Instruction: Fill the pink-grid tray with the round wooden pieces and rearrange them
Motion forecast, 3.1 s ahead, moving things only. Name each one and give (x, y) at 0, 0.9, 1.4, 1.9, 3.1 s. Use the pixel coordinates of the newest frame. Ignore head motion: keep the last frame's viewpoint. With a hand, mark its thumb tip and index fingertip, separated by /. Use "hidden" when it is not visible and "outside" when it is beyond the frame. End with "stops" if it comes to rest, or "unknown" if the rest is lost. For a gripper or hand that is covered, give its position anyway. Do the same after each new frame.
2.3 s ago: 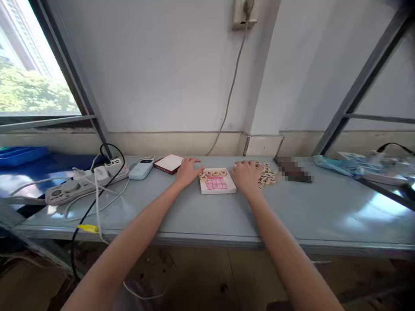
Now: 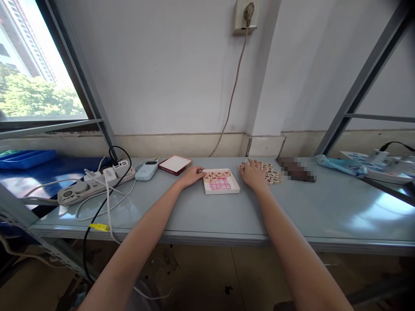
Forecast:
round wooden chess piece: (241, 170) (221, 175) (222, 179) (222, 176) hidden
right hand: (243, 169)/(242, 165) (220, 180)/(221, 176) (221, 180)/(223, 179) (243, 173)/(247, 173) (241, 178)/(239, 175)

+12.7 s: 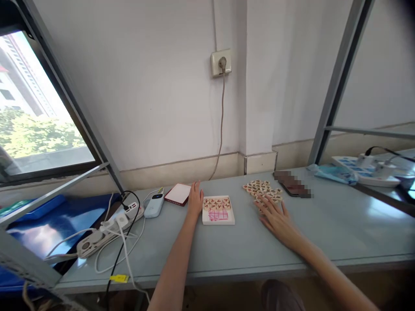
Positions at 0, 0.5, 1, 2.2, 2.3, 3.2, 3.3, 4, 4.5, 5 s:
round wooden chess piece: hidden hidden (253, 215) (210, 198) (212, 204) (211, 212) stops
left hand: (201, 190)/(200, 182) (201, 195)/(201, 191) (204, 201)/(205, 198) (203, 196)/(203, 195) (205, 197)/(204, 195) (211, 202)/(207, 197) (211, 202)/(207, 197) (210, 201)/(207, 197) (207, 196)/(207, 197) (208, 196)/(207, 197)
right hand: (263, 212)/(255, 200) (268, 218)/(260, 208) (256, 220)/(256, 216) (213, 200)/(211, 198) (213, 205)/(213, 206) (211, 214)/(210, 214) (212, 215)/(210, 214) (212, 214)/(207, 210) (215, 209)/(210, 211) (214, 209)/(210, 211)

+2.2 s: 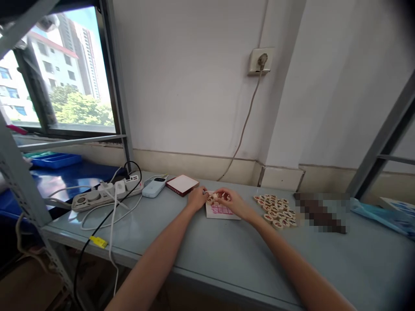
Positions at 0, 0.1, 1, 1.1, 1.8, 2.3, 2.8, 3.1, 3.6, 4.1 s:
round wooden chess piece: (215, 196) (215, 203) (211, 211) stops
round wooden chess piece: hidden hidden hidden hidden hidden hidden hidden hidden (264, 217) (217, 210)
left hand: (207, 194)/(207, 193) (208, 195)/(208, 193) (214, 201)/(211, 195) (214, 201)/(211, 196) (213, 200)/(211, 196) (211, 194)/(210, 195) stops
right hand: (217, 197)/(215, 196) (216, 202)/(215, 205) (212, 213)/(210, 212) (213, 213)/(210, 212) (212, 212)/(208, 207) (217, 208)/(210, 209) (216, 208)/(211, 210) (237, 204)/(235, 203) (265, 222)/(264, 218) (222, 213)/(219, 209)

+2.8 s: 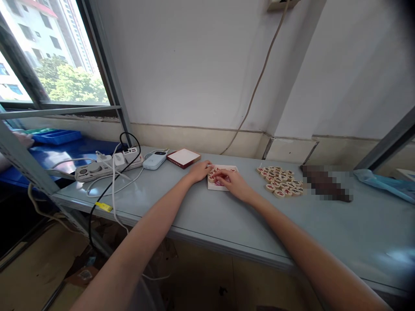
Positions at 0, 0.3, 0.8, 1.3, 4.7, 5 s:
round wooden chess piece: hidden hidden (266, 187) (219, 181) stops
right hand: (217, 177)/(212, 179) (239, 173)/(237, 173) (267, 191)/(266, 187) (224, 182)/(221, 179) (243, 225)/(237, 225) (221, 179)/(223, 185)

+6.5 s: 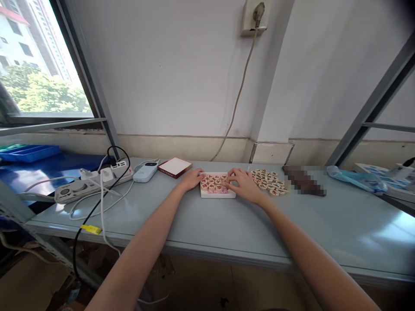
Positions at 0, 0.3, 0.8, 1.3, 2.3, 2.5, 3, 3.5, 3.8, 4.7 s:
round wooden chess piece: hidden hidden hidden (263, 185) (228, 186) (228, 186) (227, 186) (227, 186) (227, 186) hidden
round wooden chess piece: hidden hidden hidden hidden hidden hidden (259, 181) (247, 186) (231, 180) (211, 192)
right hand: (223, 182)/(227, 188) (223, 181)/(224, 185) (226, 179)/(224, 180) (265, 186)/(264, 184) (229, 188)/(229, 185) (228, 186)/(229, 189) (261, 184)/(259, 182) (248, 188)/(249, 188) (231, 182)/(228, 177) (211, 192)/(210, 194)

